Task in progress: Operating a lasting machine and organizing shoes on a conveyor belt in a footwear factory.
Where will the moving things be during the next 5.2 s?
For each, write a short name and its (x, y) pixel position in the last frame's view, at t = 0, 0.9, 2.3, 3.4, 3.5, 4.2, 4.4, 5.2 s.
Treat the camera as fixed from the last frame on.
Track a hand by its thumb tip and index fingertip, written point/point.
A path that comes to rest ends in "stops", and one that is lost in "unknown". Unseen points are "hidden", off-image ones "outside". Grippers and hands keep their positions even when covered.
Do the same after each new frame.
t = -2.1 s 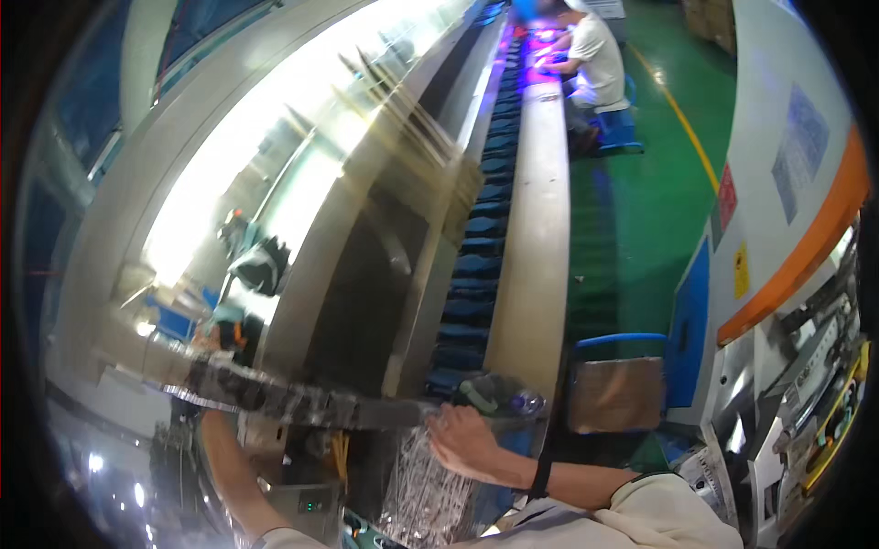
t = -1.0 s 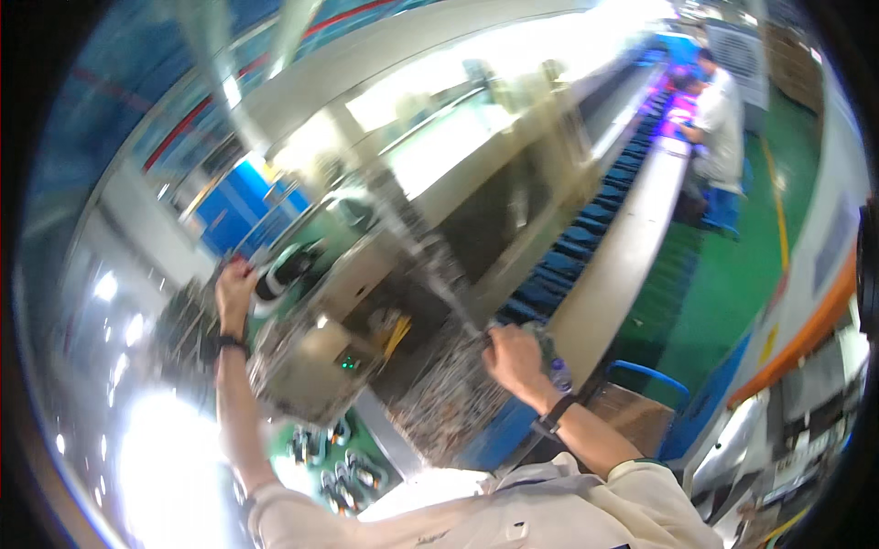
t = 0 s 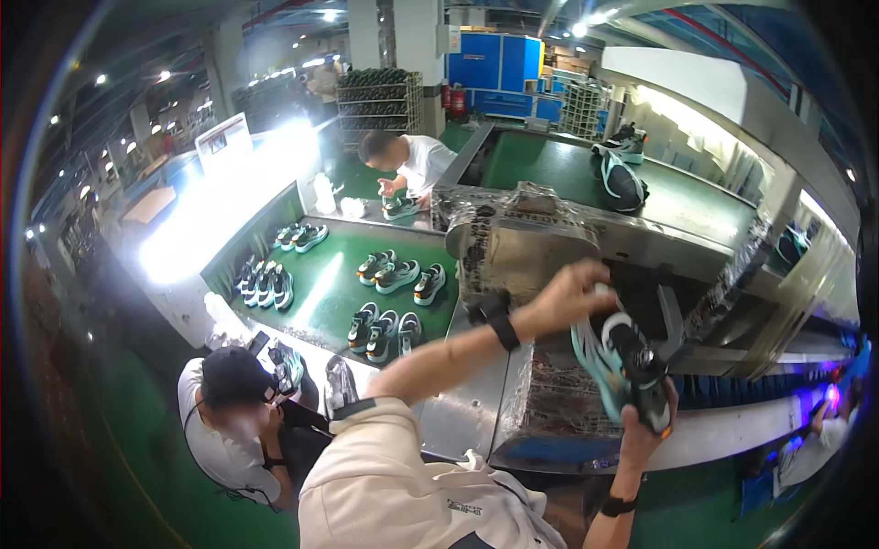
black and mint sneaker: (621, 362) (602, 376) hidden hidden hidden hidden hidden hidden
black and mint sneaker: hidden hidden hidden outside outside (434, 441) (429, 383) (422, 329)
black and mint sneaker: (619, 180) (619, 180) (619, 180) (619, 180) (619, 180) (619, 180) (619, 180) (665, 180)
left hand: (611, 298)/(604, 275) (589, 385)/(594, 350) unknown
right hand: (625, 407)/(668, 379) (597, 388)/(627, 366) unknown

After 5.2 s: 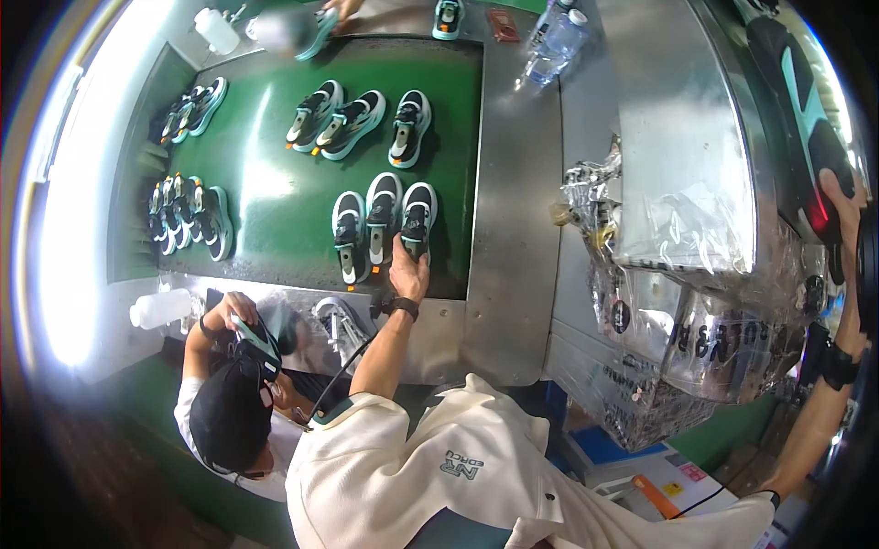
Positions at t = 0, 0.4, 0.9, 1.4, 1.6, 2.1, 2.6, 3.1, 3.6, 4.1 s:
black and mint sneaker: (418, 220) (394, 224) stops
black and mint sneaker: (801, 124) hidden (668, 541) outside outside outside outside outside outside outside
black and mint sneaker: hidden hidden hidden outside outside outside outside (619, 527) (596, 540) (590, 533)
left hand: (418, 258)/(393, 237) (444, 275)/(421, 244) (684, 500)/(647, 514) outside outside outside outside (610, 514)/(617, 503) (591, 532)/(596, 524) (584, 528)/(588, 521)

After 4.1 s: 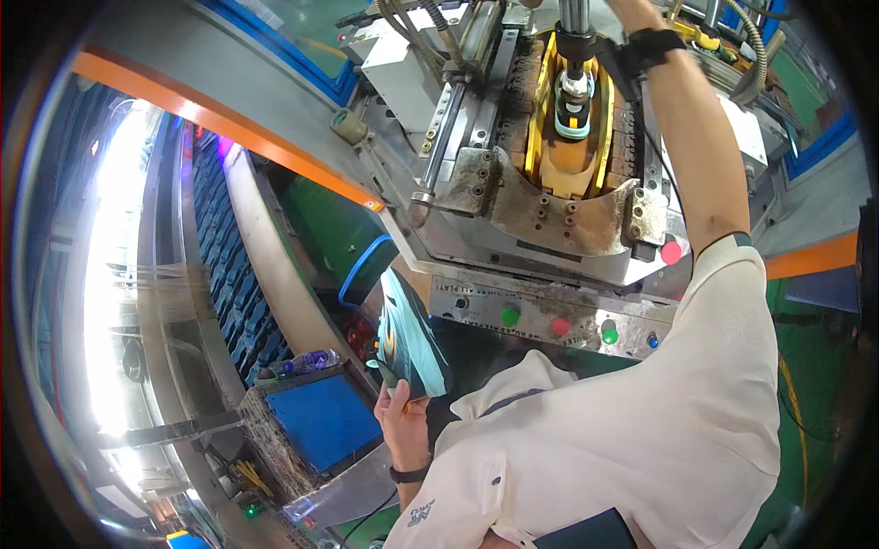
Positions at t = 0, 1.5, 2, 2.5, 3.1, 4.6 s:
black and mint sneaker: (407, 339) (375, 529) (370, 536) stops
black and mint sneaker: hidden (216, 546) hidden hidden (225, 548) (507, 312)
left hand: (400, 385)/(399, 368) (377, 527)/(382, 525) (395, 547)/outside (391, 532)/(394, 543) (394, 527)/(397, 539) (510, 342)/(479, 285)
right hand: outside (146, 450)/(143, 470) unknown

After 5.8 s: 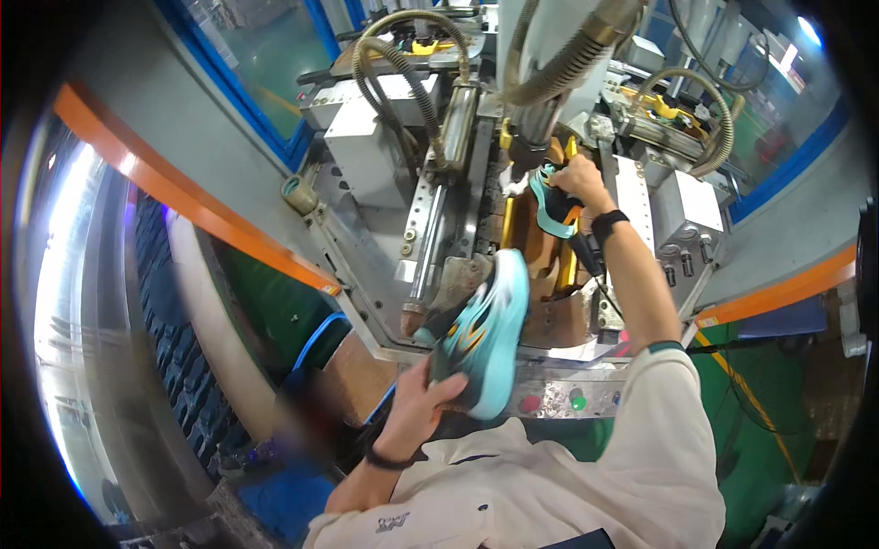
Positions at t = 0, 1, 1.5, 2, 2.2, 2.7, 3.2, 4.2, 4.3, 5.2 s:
black and mint sneaker: (479, 335) outside outside outside outside outside stops
black and mint sneaker: hidden outside outside outside outside outside (361, 500) (705, 342) (710, 330) (537, 201)
black and mint sneaker: hidden hidden hidden hidden hidden hidden hidden (548, 193) (548, 196) (356, 458)
left hand: (464, 379)/(463, 351) (410, 547)/(410, 541) outside outside outside outside (371, 540)/(337, 494) (562, 220)/(536, 203) (560, 217)/(537, 204) (368, 491)/(361, 478)
right hand: (554, 180)/(574, 173) (458, 355)/(452, 348) (171, 538)/(158, 532) unknown

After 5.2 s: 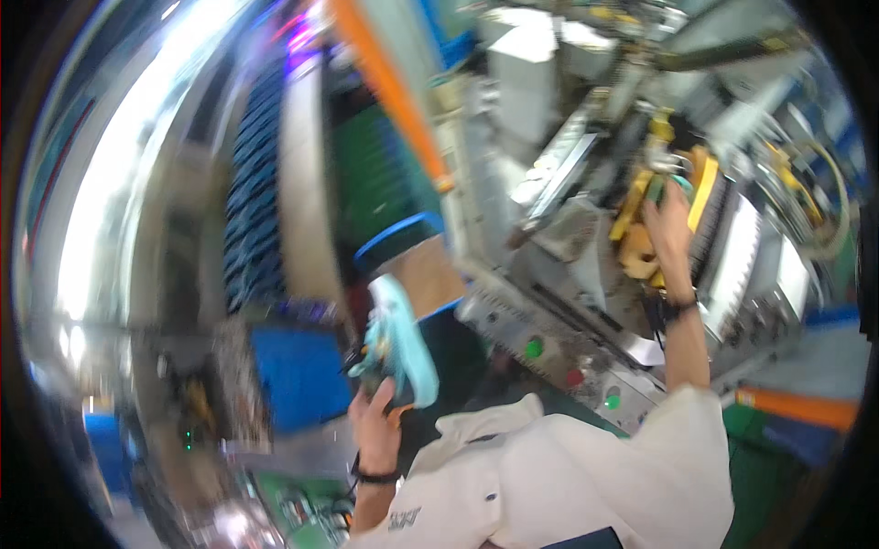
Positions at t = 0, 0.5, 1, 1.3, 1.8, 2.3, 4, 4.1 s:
black and mint sneaker: (396, 346) (411, 426) (351, 477) (319, 474) (293, 482) hidden hidden hidden
black and blue sneaker: (134, 454) (134, 454) (134, 454) (134, 454) (141, 438) (122, 452) (768, 281) (769, 271)
left hand: (389, 383)/(387, 368) (413, 445)/(414, 436) (352, 480)/(356, 478) (321, 477)/(324, 476) (302, 480)/(303, 490) (311, 479)/(313, 471) (673, 202)/(666, 197) (671, 209)/(666, 204)
right hand: (650, 203)/(661, 185) (532, 316)/(529, 309) (323, 289)/(319, 281) (135, 376)/(127, 370) (128, 401)/(118, 382) (129, 410)/(111, 423) (781, 297)/(794, 289) (777, 278)/(791, 272)

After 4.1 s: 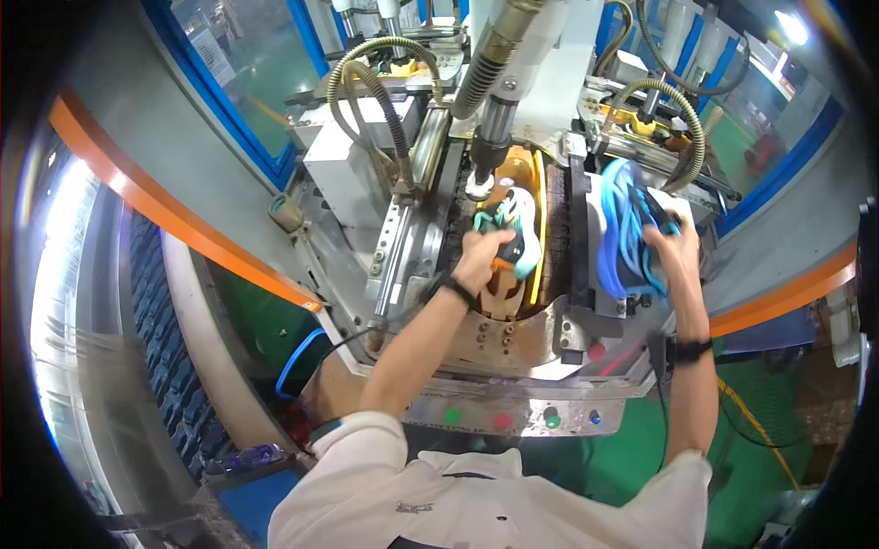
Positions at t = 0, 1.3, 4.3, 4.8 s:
black and mint sneaker: (511, 231) (362, 465) hidden hidden
black and blue sneaker: (632, 229) (503, 218) hidden hidden
left hand: (504, 234)/(501, 231) (365, 490)/(364, 481) unknown
right hand: (640, 234)/(656, 215) (429, 393)/(425, 386) (212, 492)/(211, 480) outside/(138, 527)

